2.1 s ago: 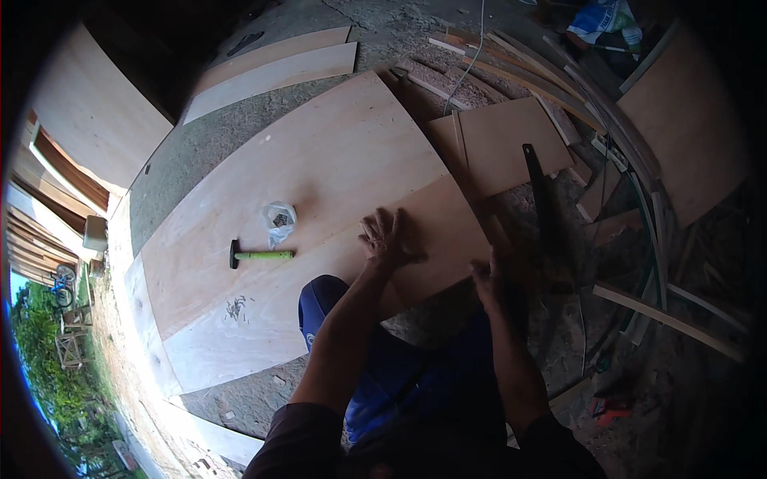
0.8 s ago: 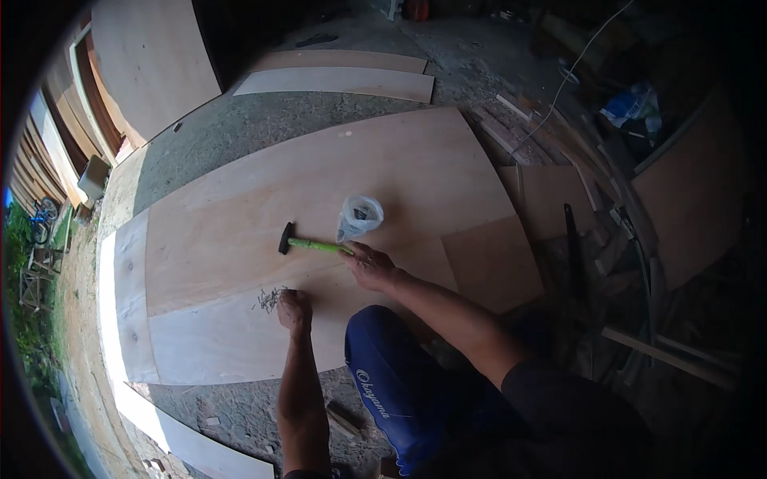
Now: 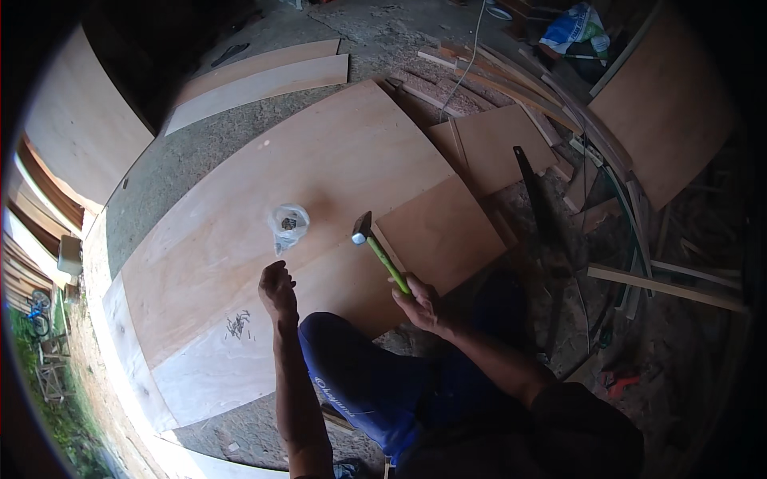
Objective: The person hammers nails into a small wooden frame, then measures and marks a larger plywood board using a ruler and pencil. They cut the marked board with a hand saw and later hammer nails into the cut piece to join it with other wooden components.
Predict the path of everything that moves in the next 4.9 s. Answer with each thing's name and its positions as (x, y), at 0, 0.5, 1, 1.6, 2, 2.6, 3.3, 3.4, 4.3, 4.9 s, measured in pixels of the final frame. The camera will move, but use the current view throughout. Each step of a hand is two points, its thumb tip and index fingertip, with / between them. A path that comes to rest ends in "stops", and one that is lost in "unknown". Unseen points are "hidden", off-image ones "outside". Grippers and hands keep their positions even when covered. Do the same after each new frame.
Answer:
hammer with green handle: (380, 254) (454, 244) (433, 239) (399, 227) (388, 228) (450, 209) (459, 189) (459, 187) (506, 227) (463, 234)
left hand: (282, 270)/(283, 262) (366, 221)/(361, 216) (370, 223)/(365, 219) (370, 225)/(364, 221) (369, 226)/(363, 223) (384, 233)/(374, 213) (428, 225)/(405, 204) (428, 224)/(405, 203) (429, 222)/(407, 200) (420, 225)/(406, 201)
right hand: (395, 293)/(394, 289) (452, 279)/(445, 280) (436, 272)/(435, 272) (413, 256)/(413, 232) (415, 262)/(404, 235) (456, 238)/(460, 233) (472, 221)/(470, 194) (473, 219)/(470, 193) (516, 242)/(511, 231) (476, 265)/(474, 241)

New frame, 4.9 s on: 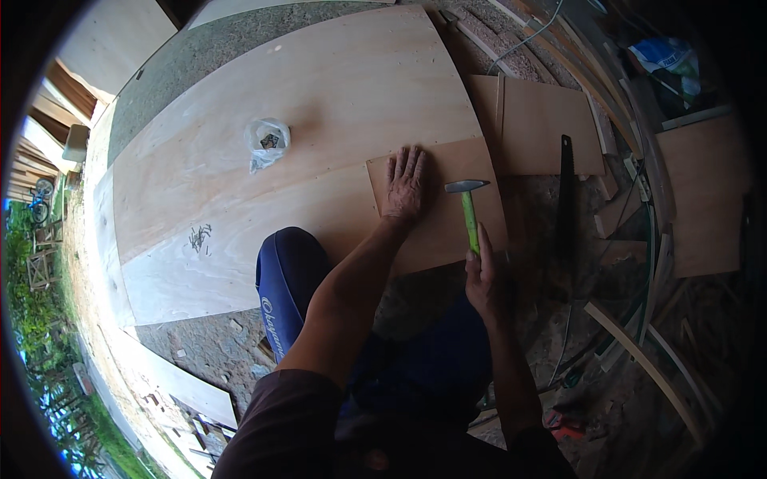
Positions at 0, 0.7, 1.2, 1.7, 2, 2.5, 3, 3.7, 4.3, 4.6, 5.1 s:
hammer with green handle: (470, 216) (525, 234) (513, 220) (515, 220) (511, 205) (390, 169) (397, 171) (385, 169) (455, 171) (446, 174) (444, 176)
left hand: (428, 182)/(421, 150) (433, 177)/(417, 148) (431, 189)/(417, 156) (422, 218)/(413, 188) (428, 216)/(417, 185) (420, 217)/(415, 189) (429, 221)/(423, 187) (427, 218)/(420, 185) (298, 189)/(298, 188) (211, 230)/(211, 227) (212, 213)/(215, 212)
right hand: (473, 255)/(481, 227) (497, 245)/(499, 246) (492, 238)/(495, 242) (493, 235)/(497, 243) (495, 237)/(503, 225) (418, 206)/(409, 179) (420, 204)/(413, 176) (418, 200)/(405, 175) (445, 200)/(459, 181) (441, 203)/(454, 183) (439, 206)/(455, 188)

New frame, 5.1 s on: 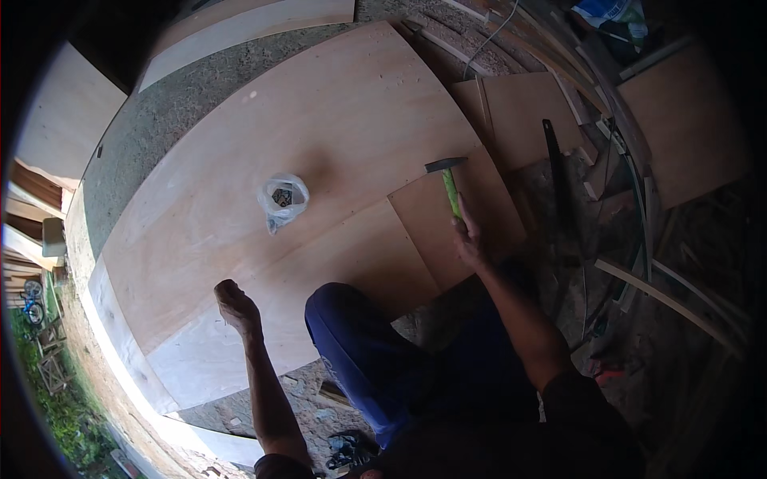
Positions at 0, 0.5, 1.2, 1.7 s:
hammer with green handle: (451, 189) (443, 183) (458, 288) (446, 293)
small metal nail: hidden (363, 247) (417, 265) (415, 264)
left hand: (234, 283)/(236, 281) (365, 261)/(362, 254) (427, 279)/(425, 277) (430, 276)/(426, 272)
right hand: (455, 219)/(462, 197) (444, 217)/(450, 194) (466, 320)/(470, 294) (463, 324)/(461, 299)

